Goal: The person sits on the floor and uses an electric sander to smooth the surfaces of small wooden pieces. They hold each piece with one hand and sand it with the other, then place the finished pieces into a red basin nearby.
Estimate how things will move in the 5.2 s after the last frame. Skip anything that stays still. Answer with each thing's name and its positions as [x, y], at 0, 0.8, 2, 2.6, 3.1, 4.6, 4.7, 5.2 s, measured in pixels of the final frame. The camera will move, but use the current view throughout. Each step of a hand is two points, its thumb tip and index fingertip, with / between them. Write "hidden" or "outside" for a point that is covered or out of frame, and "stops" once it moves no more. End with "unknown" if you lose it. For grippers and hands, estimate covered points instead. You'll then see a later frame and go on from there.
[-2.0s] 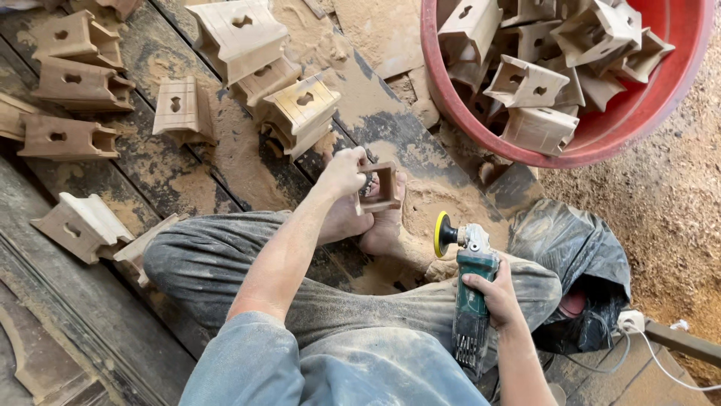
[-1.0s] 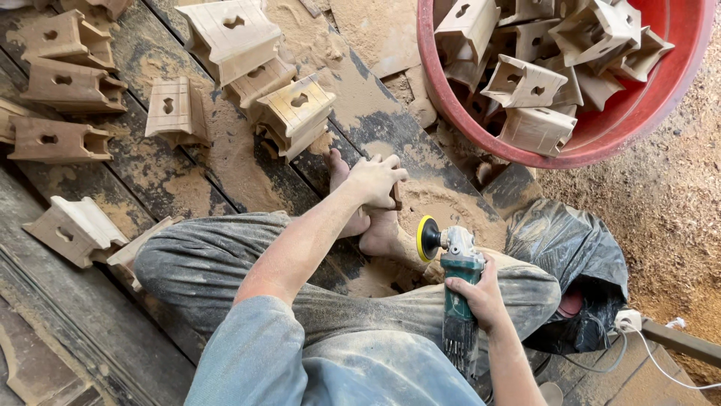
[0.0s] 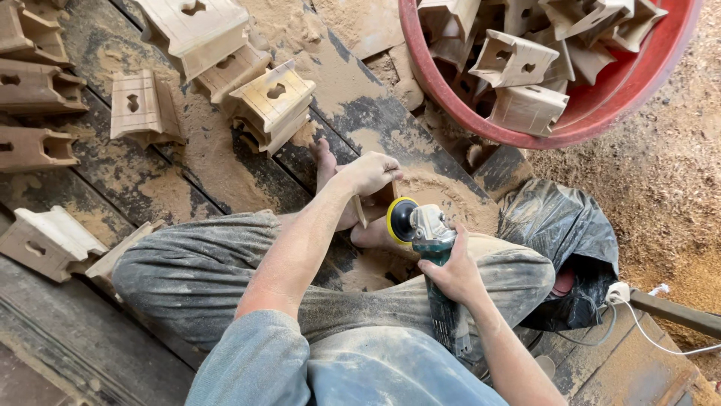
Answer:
hollow carved wooden piece: [372, 197] [377, 199] [378, 202] [379, 202] [378, 201] [381, 190] stops
left hand: [401, 174]/[400, 179] [405, 178]/[404, 182] [408, 182]/[408, 184] [408, 180]/[406, 183] [411, 180]/[408, 182] [407, 161]/[404, 164] stops
right hand: [419, 262]/[450, 223] [431, 265]/[464, 233] [426, 265]/[462, 235] [432, 263]/[467, 234] [424, 261]/[458, 233] [425, 263]/[456, 229] [420, 261]/[449, 225] [407, 266]/[432, 228]

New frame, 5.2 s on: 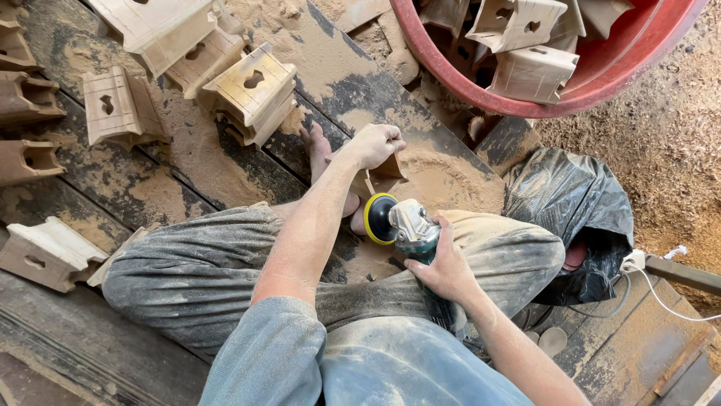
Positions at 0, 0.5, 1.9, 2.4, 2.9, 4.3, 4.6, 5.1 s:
green electric sander with yellow disc: [424, 255] [439, 253] [427, 257] [431, 255] [430, 256] [447, 258] [442, 259] [441, 248]
hollow carved wooden piece: [377, 175] [379, 176] [378, 177] [376, 179] [375, 181] [361, 178] [360, 186] [366, 189]
left hand: [404, 144]/[400, 149] [409, 145]/[402, 151] [407, 150]/[404, 156] [409, 151]/[404, 159] [410, 154]/[405, 162] [345, 183]/[341, 164] [381, 166]/[382, 148] [392, 162]/[385, 166]
right hand: [405, 259]/[430, 216] [420, 255]/[455, 218] [410, 263]/[439, 223] [413, 260]/[445, 222] [413, 260]/[443, 222] [432, 260]/[465, 224] [425, 259]/[456, 222] [422, 251]/[454, 212]

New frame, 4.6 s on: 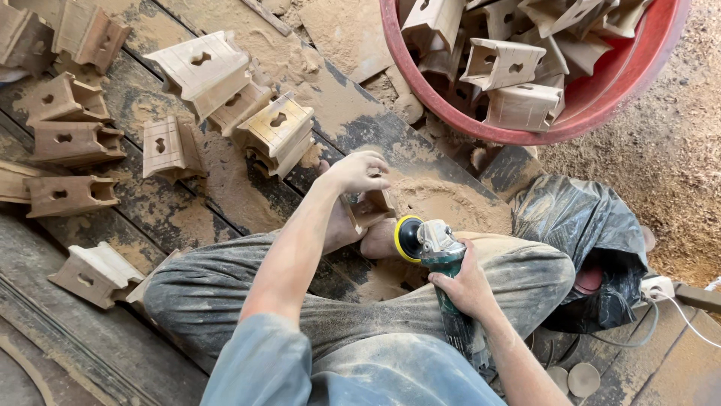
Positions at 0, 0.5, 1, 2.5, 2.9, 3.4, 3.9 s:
green electric sander with yellow disc: [446, 271] [443, 260] [435, 258] [451, 265] [449, 264] [444, 265] [442, 263]
left hand: [387, 186]/[388, 172] [397, 184]/[391, 188] [400, 188]/[393, 192] [406, 196]/[398, 196] stops

